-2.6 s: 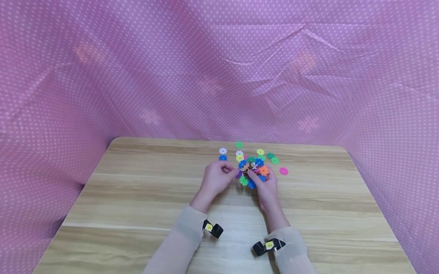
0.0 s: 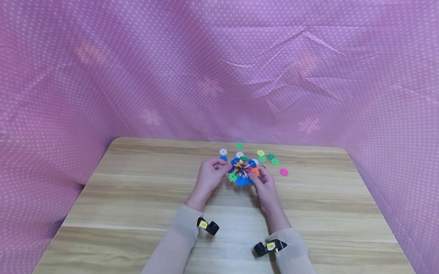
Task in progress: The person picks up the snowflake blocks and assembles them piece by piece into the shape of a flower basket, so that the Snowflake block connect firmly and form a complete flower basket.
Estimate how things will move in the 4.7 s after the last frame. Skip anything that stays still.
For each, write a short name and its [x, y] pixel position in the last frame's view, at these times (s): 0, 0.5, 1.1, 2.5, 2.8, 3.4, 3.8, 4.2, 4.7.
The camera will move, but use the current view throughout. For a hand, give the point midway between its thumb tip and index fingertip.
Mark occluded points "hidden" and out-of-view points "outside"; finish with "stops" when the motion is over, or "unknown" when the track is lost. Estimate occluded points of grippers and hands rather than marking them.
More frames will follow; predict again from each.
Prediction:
purple snowflake block: [231, 169] [231, 166] [231, 162] [236, 170] [235, 171] [236, 172] [237, 171] [240, 169] hidden
blue snowflake block: [224, 158] [224, 158] [224, 158] [224, 158] [224, 158] [230, 174] [229, 175] [230, 165] [238, 170]
left hand: [228, 166] [226, 161] [227, 164] [225, 166] [218, 164] [227, 174] [226, 176] [225, 168] [233, 171]

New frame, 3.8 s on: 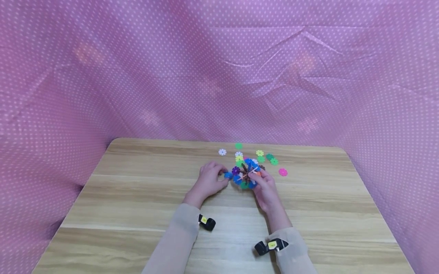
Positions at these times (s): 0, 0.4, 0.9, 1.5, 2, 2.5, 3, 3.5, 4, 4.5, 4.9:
blue snowflake block: [228, 175] [228, 165] [237, 170] [237, 172] [239, 171] [242, 163] [243, 163] [249, 158] [249, 158] [246, 161] [243, 163]
white snowflake block: [222, 151] [222, 151] [222, 151] [222, 151] [222, 151] [222, 151] [228, 160] [234, 181] [234, 181] [233, 167] [236, 170]
left hand: [225, 176] [224, 168] [232, 171] [232, 176] [234, 174] [219, 155] [225, 160] [223, 180] [232, 182] [229, 166] [234, 171]

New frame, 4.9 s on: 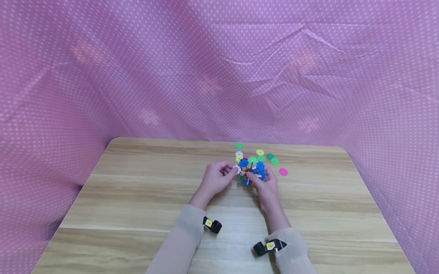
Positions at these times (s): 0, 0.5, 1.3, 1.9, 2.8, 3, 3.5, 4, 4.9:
multicolored snowflake block basket: [252, 171] [253, 172] [262, 168] [265, 166] [257, 169] stops
blue snowflake block: [244, 162] [245, 163] [257, 158] [266, 154] [261, 158] [258, 158] stops
white snowflake block: [237, 170] [239, 169] [251, 164] [258, 156] [251, 158] [249, 158] [247, 161] stops
white snowflake block: hidden hidden [243, 174] [242, 179] [237, 167] [239, 166] [240, 168] [242, 171] [244, 169]
left hand: [234, 170] [237, 171] [238, 170] [240, 178] [235, 165] [237, 165] [238, 166] [239, 169] [240, 170]
right hand: [249, 169] [249, 168] [261, 164] [266, 164] [257, 167] [255, 167] stops

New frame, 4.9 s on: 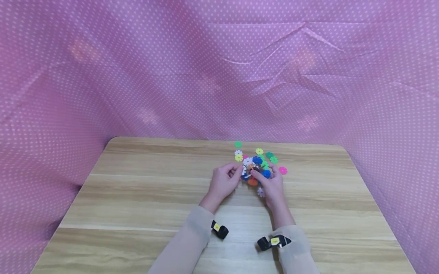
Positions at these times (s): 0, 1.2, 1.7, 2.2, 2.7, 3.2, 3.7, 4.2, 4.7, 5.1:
multicolored snowflake block basket: [256, 170] [256, 171] [262, 169] [268, 165] [263, 166] [258, 168] [257, 169] stops
blue snowflake block: [257, 161] [257, 160] [267, 158] [275, 156] [270, 158] [265, 162] [264, 163] [263, 166] stops
white snowflake block: [248, 162] [247, 161] [258, 157] [267, 153] [262, 154] [256, 159] [254, 160] stops
white snowflake block: [244, 169] [243, 167] [251, 163] [258, 157] [253, 159] [247, 161] stops
white snowflake block: [261, 192] [261, 192] [261, 192] [261, 194] [245, 185] [240, 167] [241, 169] [241, 167] [240, 166] [242, 170]
left hand: [240, 170] [239, 172] [245, 176] [259, 193] [242, 187] [236, 167] [238, 170] [237, 168] [237, 169] [240, 171]
right hand: [253, 166] [253, 167] [263, 166] [269, 164] [265, 165] [255, 165] [253, 166] stops

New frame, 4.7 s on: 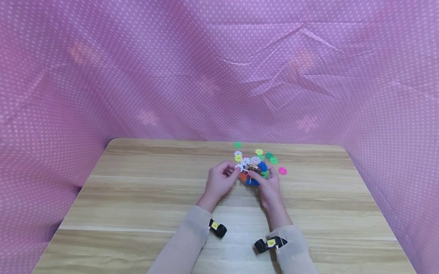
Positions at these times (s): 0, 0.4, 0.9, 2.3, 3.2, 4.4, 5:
white snowflake block: [255, 161] [256, 163] [264, 160] [266, 162] [263, 163] [267, 167] [267, 170]
white snowflake block: [246, 161] [245, 164] [254, 161] [256, 159] [254, 160] [260, 160] [262, 163]
white snowflake block: [240, 167] [242, 170] [248, 166] [248, 160] [246, 162] [252, 160] [254, 160]
yellow snowflake block: [238, 158] [238, 158] [238, 158] [235, 165] [243, 172] [244, 165] [245, 162]
white snowflake block: [238, 154] [238, 154] [238, 154] [238, 154] [238, 154] [238, 154] [230, 173]
left hand: [237, 169] [239, 171] [235, 162] [231, 164] [240, 171] [225, 169] [228, 172]

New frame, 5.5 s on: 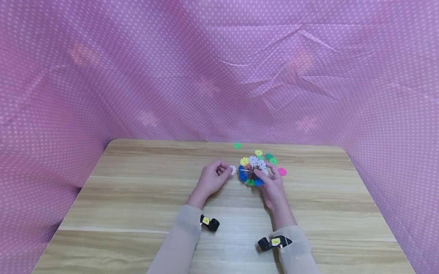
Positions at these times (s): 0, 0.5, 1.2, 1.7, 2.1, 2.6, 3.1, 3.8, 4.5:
white snowflake block: [265, 171] [264, 174] [264, 176] [267, 173] [271, 172] [275, 171] [273, 174] [261, 182] [258, 186]
white snowflake block: [261, 164] [261, 166] [261, 167] [263, 165] [267, 164] [271, 163] [272, 167] [268, 173] [266, 177]
white snowflake block: [253, 161] [254, 162] [253, 164] [255, 162] [260, 159] [264, 157] [266, 160] [264, 165] [263, 167]
yellow snowflake block: [244, 161] [245, 162] [243, 165] [246, 162] [251, 158] [255, 156] [258, 157] [256, 159] [255, 161]
white snowflake block: [233, 170] [239, 171] [242, 174] [242, 172] [245, 166] [249, 163] [250, 164] [247, 163] [245, 164]
green snowflake block: [237, 145] [237, 145] [237, 145] [237, 145] [237, 145] [240, 148] [233, 163] [228, 165] [240, 171]
left hand: [228, 170] [234, 170] [237, 173] [238, 170] [232, 158] [237, 148] [231, 163] [225, 167] [237, 172]
right hand: [255, 166] [252, 167] [251, 169] [254, 166] [259, 164] [263, 164] [264, 166] [254, 167] [253, 167]

